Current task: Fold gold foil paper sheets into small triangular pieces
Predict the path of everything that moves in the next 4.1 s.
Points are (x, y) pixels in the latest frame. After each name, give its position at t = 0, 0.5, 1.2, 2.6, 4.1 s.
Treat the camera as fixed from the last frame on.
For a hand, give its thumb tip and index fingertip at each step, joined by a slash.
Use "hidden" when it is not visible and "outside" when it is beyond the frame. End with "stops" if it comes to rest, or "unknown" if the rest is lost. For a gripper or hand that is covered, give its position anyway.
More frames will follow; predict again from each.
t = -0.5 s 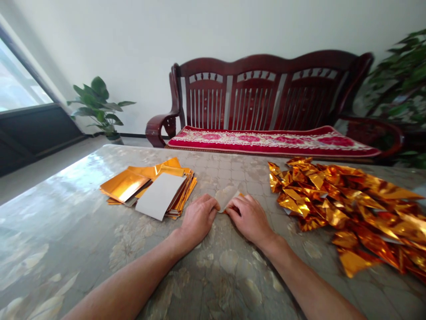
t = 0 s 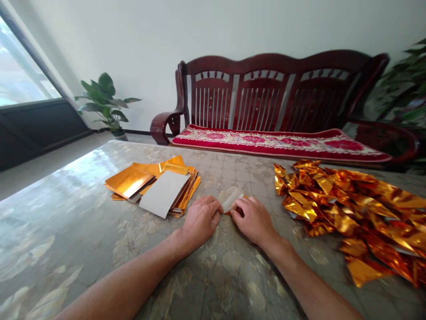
left hand: (217, 212)/(222, 214) (216, 214)/(223, 216) (215, 217)/(221, 220) (225, 223)/(226, 225) (225, 224)/(229, 220)

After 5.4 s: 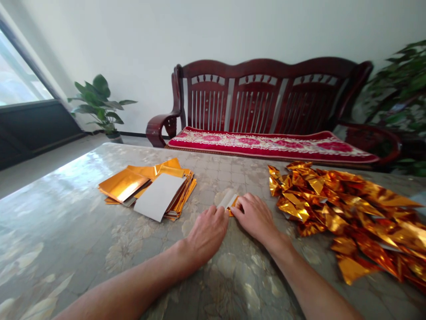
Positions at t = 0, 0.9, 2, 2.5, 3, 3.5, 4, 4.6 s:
small folded gold foil sheet: (230, 205) (234, 210) (240, 214) (233, 219) (233, 219) stops
left hand: (221, 223)/(225, 220) (232, 223)/(236, 218) (241, 226)/(241, 222) (225, 209)/(225, 204) (225, 204)/(226, 207) (223, 202)/(222, 209) stops
right hand: (235, 206)/(240, 212) (239, 205)/(242, 201) (239, 205)/(240, 205) (238, 206)/(238, 208) (238, 206)/(238, 209) (235, 207)/(233, 209) stops

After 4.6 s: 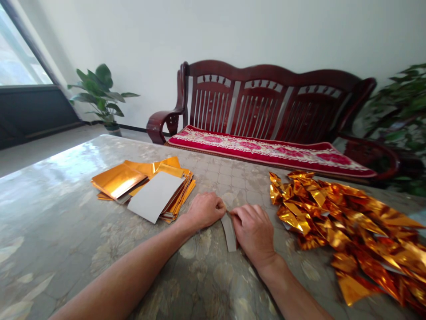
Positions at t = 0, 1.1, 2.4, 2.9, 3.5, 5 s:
small folded gold foil sheet: (228, 227) (228, 227) (229, 230) (229, 232) (236, 231) (233, 228)
left hand: (221, 208)/(219, 213) (223, 207)/(221, 211) (222, 213)/(232, 209) (221, 221)/(230, 215) (227, 228)/(231, 217) (229, 231)/(234, 216)
right hand: (234, 214)/(233, 215) (233, 213)/(232, 216) (232, 214)/(231, 216) (233, 215)/(234, 220) (249, 234)/(237, 216) (236, 226)/(229, 221)

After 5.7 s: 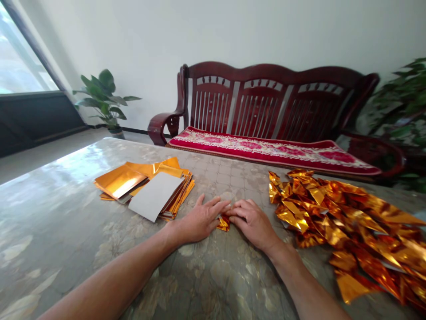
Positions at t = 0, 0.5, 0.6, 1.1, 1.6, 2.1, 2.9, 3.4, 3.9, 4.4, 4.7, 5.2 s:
small folded gold foil sheet: (224, 222) (224, 221) (224, 221) (227, 223) (227, 215) (224, 216) (226, 213) (230, 213) (231, 214) (228, 220) stops
left hand: (217, 220)/(231, 204) (217, 221)/(231, 199) (217, 221)/(230, 199) (224, 224)/(232, 223) (226, 230)/(229, 230) (221, 236)/(228, 232) (222, 236)/(234, 227) (229, 226)/(226, 231) (229, 223)/(227, 228) (220, 216)/(227, 202) (219, 213)/(220, 212) (217, 214)/(216, 219)
right hand: (231, 217)/(223, 214) (232, 217)/(223, 215) (232, 217)/(222, 215) (230, 215)/(224, 216) (230, 216)/(224, 216) (234, 216)/(225, 216) (246, 216)/(233, 215) (238, 209)/(237, 207) (239, 209)/(238, 209) (237, 212)/(235, 214) (237, 213)/(235, 215) (242, 215)/(233, 216)

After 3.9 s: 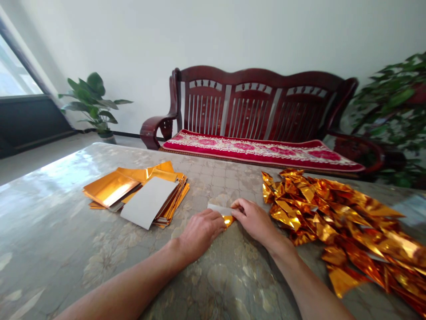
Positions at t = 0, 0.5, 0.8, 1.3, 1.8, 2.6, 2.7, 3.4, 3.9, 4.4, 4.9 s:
small folded gold foil sheet: (226, 216) (224, 223) (223, 224) (223, 223) (223, 224) (225, 221) (224, 218) (220, 209) (222, 210) (222, 222) (222, 220)
left hand: (225, 226)/(223, 231) (216, 219)/(223, 205) (214, 216)/(216, 215) (213, 217)/(212, 222) (218, 218)/(212, 221) (213, 221)/(213, 221) (212, 219)/(215, 216) (214, 212)/(216, 214) (218, 219)/(216, 223) (220, 214)/(219, 214) (219, 214)/(221, 218)
right hand: (235, 211)/(233, 211) (233, 214)/(231, 216) (233, 215)/(231, 217) (237, 217)/(228, 218) (232, 217)/(233, 222) (239, 218)/(234, 209) (239, 218)/(234, 206) (236, 214)/(236, 212) (223, 212)/(220, 218) (227, 215)/(227, 226) (228, 214)/(224, 206)

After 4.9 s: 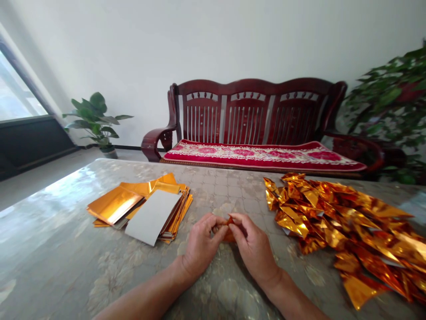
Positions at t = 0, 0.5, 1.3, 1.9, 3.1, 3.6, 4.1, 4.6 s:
small folded gold foil sheet: (228, 231) (230, 235) (231, 236) (233, 236) (229, 229) (223, 215) (227, 217) (220, 212)
left hand: (224, 225)/(226, 229) (224, 226)/(222, 228) (223, 222)/(223, 234) (229, 221)/(227, 228) (228, 228)/(224, 229) (220, 216)/(216, 218) (225, 223)/(223, 219) (219, 215)/(214, 213)
right hand: (233, 224)/(229, 216) (233, 224)/(227, 224) (232, 223)/(228, 226) (232, 223)/(227, 225) (233, 223)/(230, 218) (239, 223)/(236, 212) (232, 225)/(233, 210) (235, 224)/(236, 206)

